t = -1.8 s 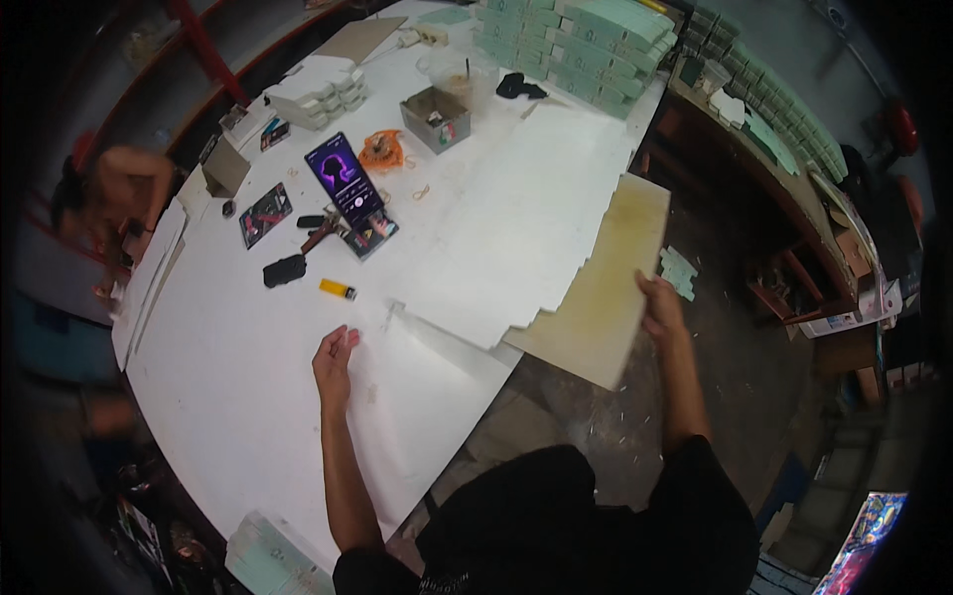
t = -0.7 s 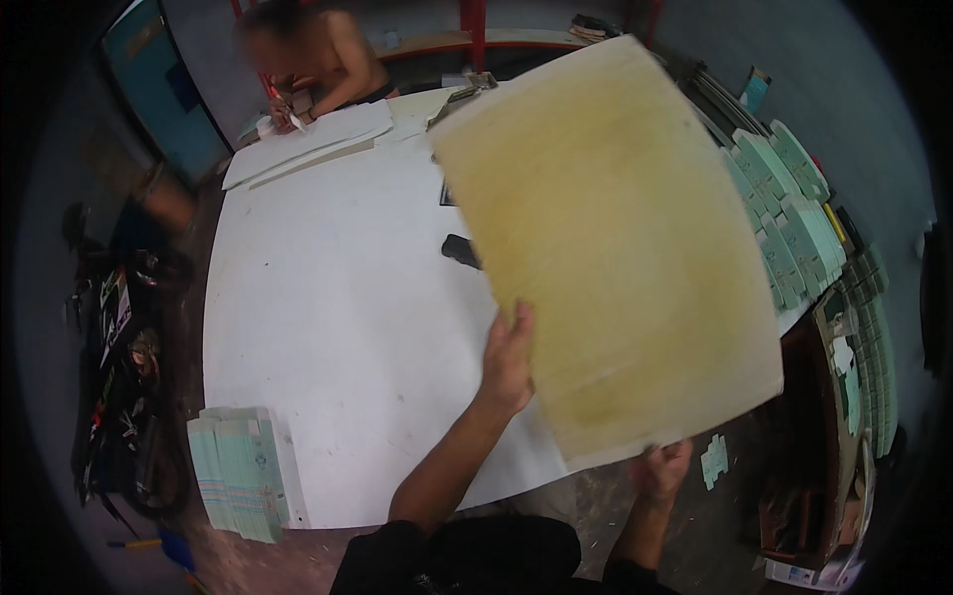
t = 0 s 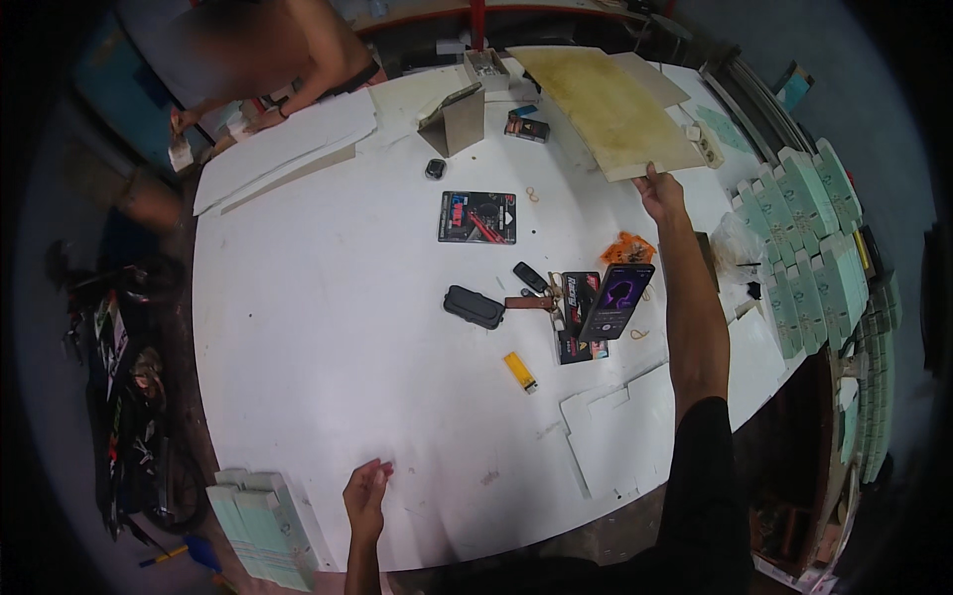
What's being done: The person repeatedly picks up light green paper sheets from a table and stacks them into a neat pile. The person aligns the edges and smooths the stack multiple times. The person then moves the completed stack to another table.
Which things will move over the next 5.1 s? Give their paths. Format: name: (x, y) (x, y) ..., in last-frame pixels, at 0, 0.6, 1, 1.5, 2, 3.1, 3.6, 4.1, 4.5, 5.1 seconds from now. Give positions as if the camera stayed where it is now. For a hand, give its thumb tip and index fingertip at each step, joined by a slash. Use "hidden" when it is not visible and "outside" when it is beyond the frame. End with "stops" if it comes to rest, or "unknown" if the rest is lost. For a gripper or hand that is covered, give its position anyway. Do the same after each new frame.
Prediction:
stack of light green flat cartons: hidden (482, 571) (475, 563) (473, 558) (470, 551) outside outside outside outside outside
stack of light green flat cartons: hidden (518, 564) (514, 555) (519, 550) (510, 546) outside hidden hidden hidden outside
left hand: (384, 474)/(381, 460) (454, 594)/(451, 588) (472, 559)/(464, 546) (474, 563)/(459, 551) (494, 573)/(453, 557) outside/(488, 593) outside outside outside outside
right hand: (651, 160)/(648, 154) (633, 550)/(633, 547) (510, 553)/(526, 535) (516, 559)/(533, 542) (500, 573)/(535, 550) outside outside unknown

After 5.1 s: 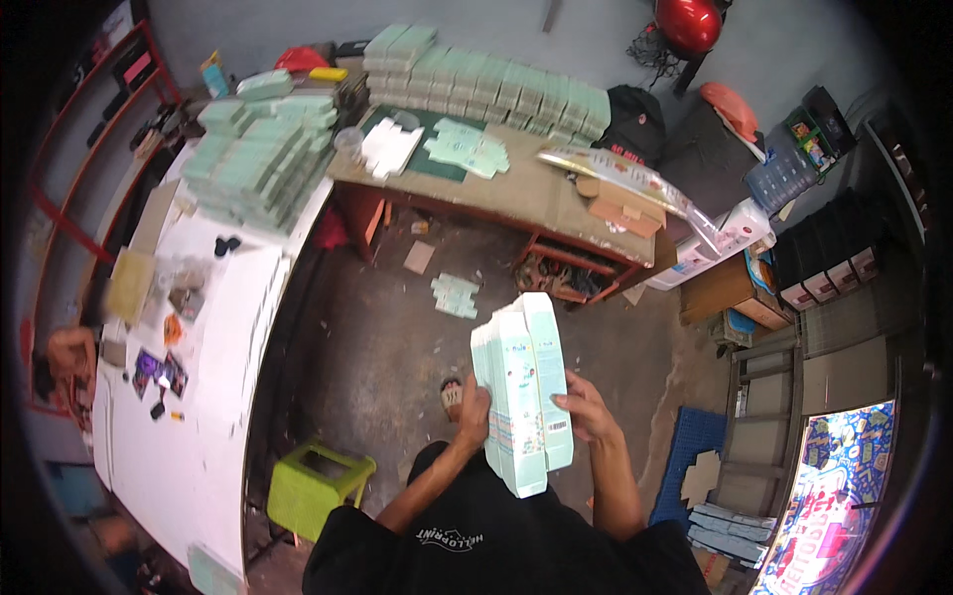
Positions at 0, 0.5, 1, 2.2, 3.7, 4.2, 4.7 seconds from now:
stack of light green flat cartons: (491, 390) (504, 272) (511, 206) (452, 67) (434, 52) stops
stack of light green flat cartons: (533, 390) (535, 282) (535, 203) (478, 76) (457, 55) stops
left hand: (485, 387)/(490, 370) (492, 278)/(506, 272) (504, 200)/(481, 208) (452, 66)/(443, 65) (421, 75)/(420, 53) stops
right hand: (555, 401)/(539, 372) (556, 275)/(561, 246) (553, 200)/(523, 202) (472, 82)/(484, 90) (444, 66)/(474, 59) (431, 77)/(460, 53) (430, 79)/(457, 55)

